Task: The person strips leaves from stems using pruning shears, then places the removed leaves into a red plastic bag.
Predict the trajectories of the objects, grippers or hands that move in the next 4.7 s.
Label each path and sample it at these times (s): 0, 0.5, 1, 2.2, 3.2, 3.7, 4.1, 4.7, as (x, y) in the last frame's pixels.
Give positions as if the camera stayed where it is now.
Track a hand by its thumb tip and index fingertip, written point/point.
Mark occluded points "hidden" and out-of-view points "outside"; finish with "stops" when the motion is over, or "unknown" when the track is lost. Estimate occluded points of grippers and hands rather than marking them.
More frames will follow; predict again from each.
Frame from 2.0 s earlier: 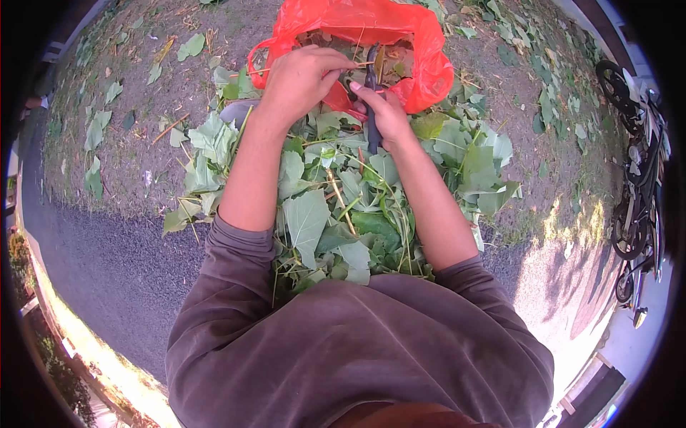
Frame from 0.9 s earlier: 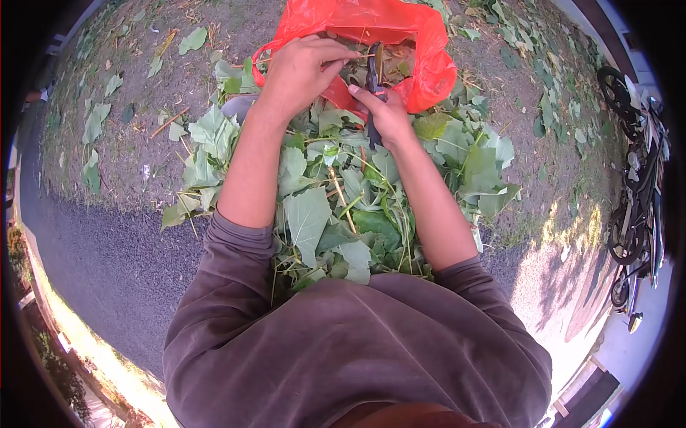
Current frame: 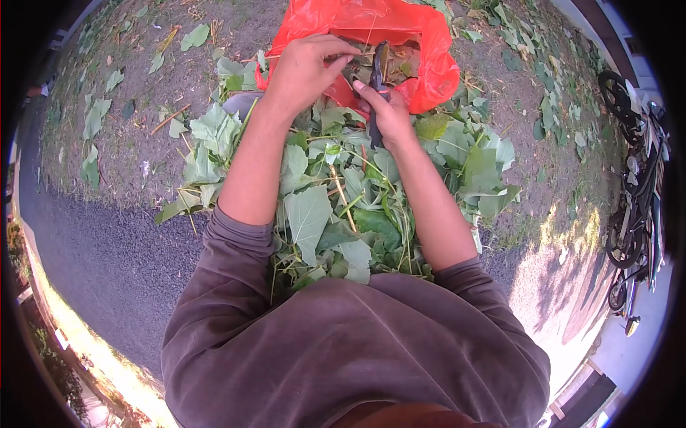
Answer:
thin plant stem: (358, 55) (359, 59) (358, 60) (358, 55) (360, 56) (354, 46) (360, 55) (377, 59)
left hand: (345, 60)/(355, 50) (348, 64)/(358, 55) (351, 65)/(361, 55) (344, 59)/(356, 49) (353, 57)/(362, 49) (346, 50)/(352, 39) (354, 60)/(355, 50) (360, 64)/(375, 55)

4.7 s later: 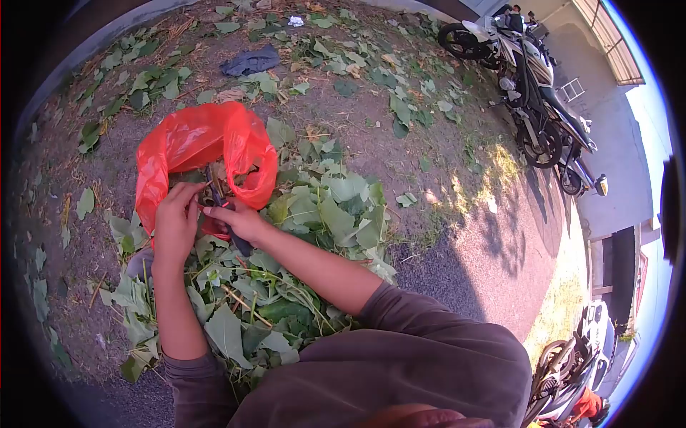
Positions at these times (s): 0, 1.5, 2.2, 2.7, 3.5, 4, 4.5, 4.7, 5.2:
thin plant stem: (204, 186) (184, 186) (198, 192) (191, 186) (199, 197) (196, 193) (188, 186) (195, 190) (196, 192)
left hand: (195, 198)/(201, 184) (178, 195)/(180, 186) (192, 202)/(193, 190) (185, 194)/(185, 184) (195, 198)/(193, 195) (189, 198)/(188, 187) (182, 194)/(182, 186) (188, 197)/(189, 189) (190, 198)/(192, 190)
right hand: (208, 208)/(213, 214) (203, 223)/(208, 221) (205, 219)/(200, 208) (204, 222)/(207, 221) (206, 218)/(207, 218) (207, 220)/(201, 215) (206, 217)/(207, 218) (206, 216)/(207, 216) (205, 218)/(203, 213)

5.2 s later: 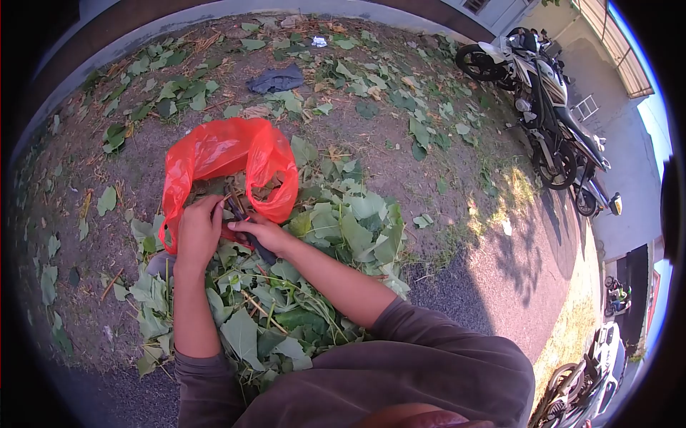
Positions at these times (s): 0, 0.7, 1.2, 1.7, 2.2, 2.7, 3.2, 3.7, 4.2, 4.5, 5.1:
left hand: (219, 205)/(220, 198) (219, 208)/(220, 201) (219, 207)/(218, 199) (218, 209)/(217, 205) (210, 206)/(207, 202) (214, 209)/(214, 209) (213, 204)/(209, 202) (205, 202)/(204, 198) (214, 204)/(213, 200) (217, 207)/(215, 204) (222, 211)/(220, 207)
right hand: (231, 225)/(229, 221) (230, 229)/(227, 222) (232, 228)/(230, 224) (229, 227)/(239, 235) (229, 225)/(237, 235) (228, 228)/(237, 236) (228, 231)/(230, 227) (228, 229)/(231, 231) (228, 226)/(233, 232) (227, 228)/(235, 235) (230, 224)/(230, 225)

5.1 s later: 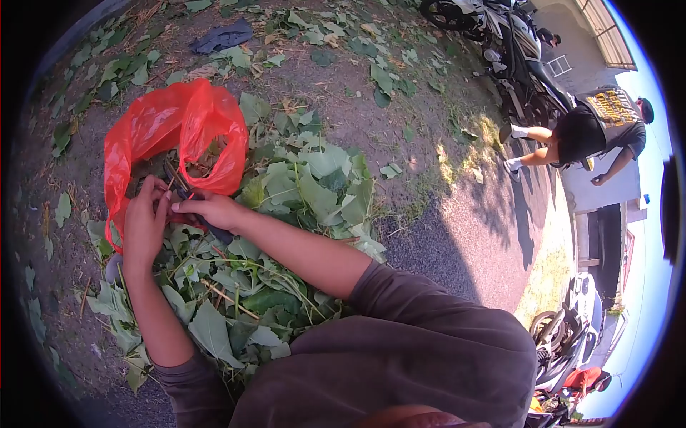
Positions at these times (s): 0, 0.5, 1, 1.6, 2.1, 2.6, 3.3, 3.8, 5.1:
right hand: (175, 206)/(177, 207) (177, 209)/(175, 208) (174, 206)/(179, 211) (181, 214)/(180, 208) (177, 207)/(186, 215) (178, 213)/(178, 210) (178, 220)/(174, 207) (181, 219)/(182, 213) (186, 216)/(196, 212)

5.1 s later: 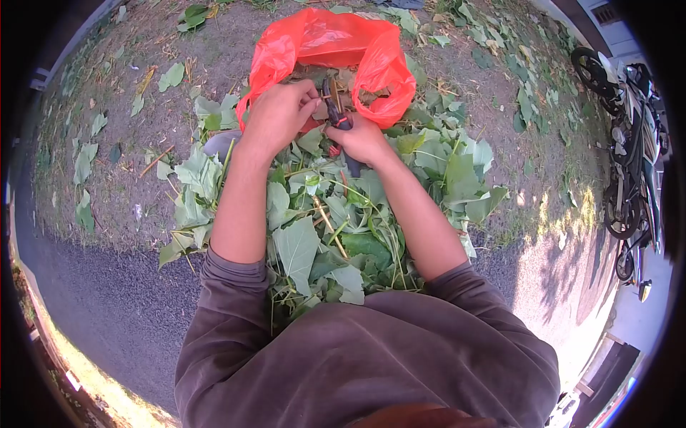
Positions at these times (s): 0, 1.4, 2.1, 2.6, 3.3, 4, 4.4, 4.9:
right hand: (325, 132)/(333, 134) (317, 130)/(328, 129) (321, 125)/(325, 120) (321, 127)/(321, 116) (317, 133)/(322, 132) (320, 125)/(321, 126) stops

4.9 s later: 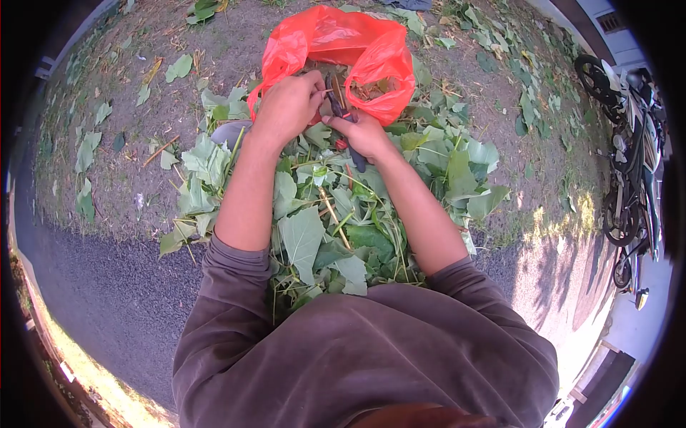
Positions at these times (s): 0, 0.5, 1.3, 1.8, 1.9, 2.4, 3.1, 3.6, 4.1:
black pruning shears: (341, 114) (339, 114) (340, 116) (351, 112) (349, 113) (363, 98) (373, 93) (357, 103) (356, 108)
yellow-brown twig: (161, 151) (161, 151) (161, 151) (161, 151) (161, 151) (164, 135) (170, 106) (333, 55) (360, 80)
left hand: (319, 95)/(316, 91) (318, 92)/(316, 85) (323, 97)/(321, 92) (225, 27)/(233, 24) (210, 33)/(213, 36) (166, 145)/(167, 139) (169, 118)/(167, 113) (318, 76)/(324, 64) (346, 93)/(348, 86)
right hand: (325, 122)/(326, 119) (328, 118)/(329, 123) (320, 127)/(326, 127) (341, 117)/(340, 118) (339, 120)/(340, 122) (355, 105)/(345, 104) (363, 104)/(351, 91) (345, 107)/(337, 105) (349, 106)/(340, 104)

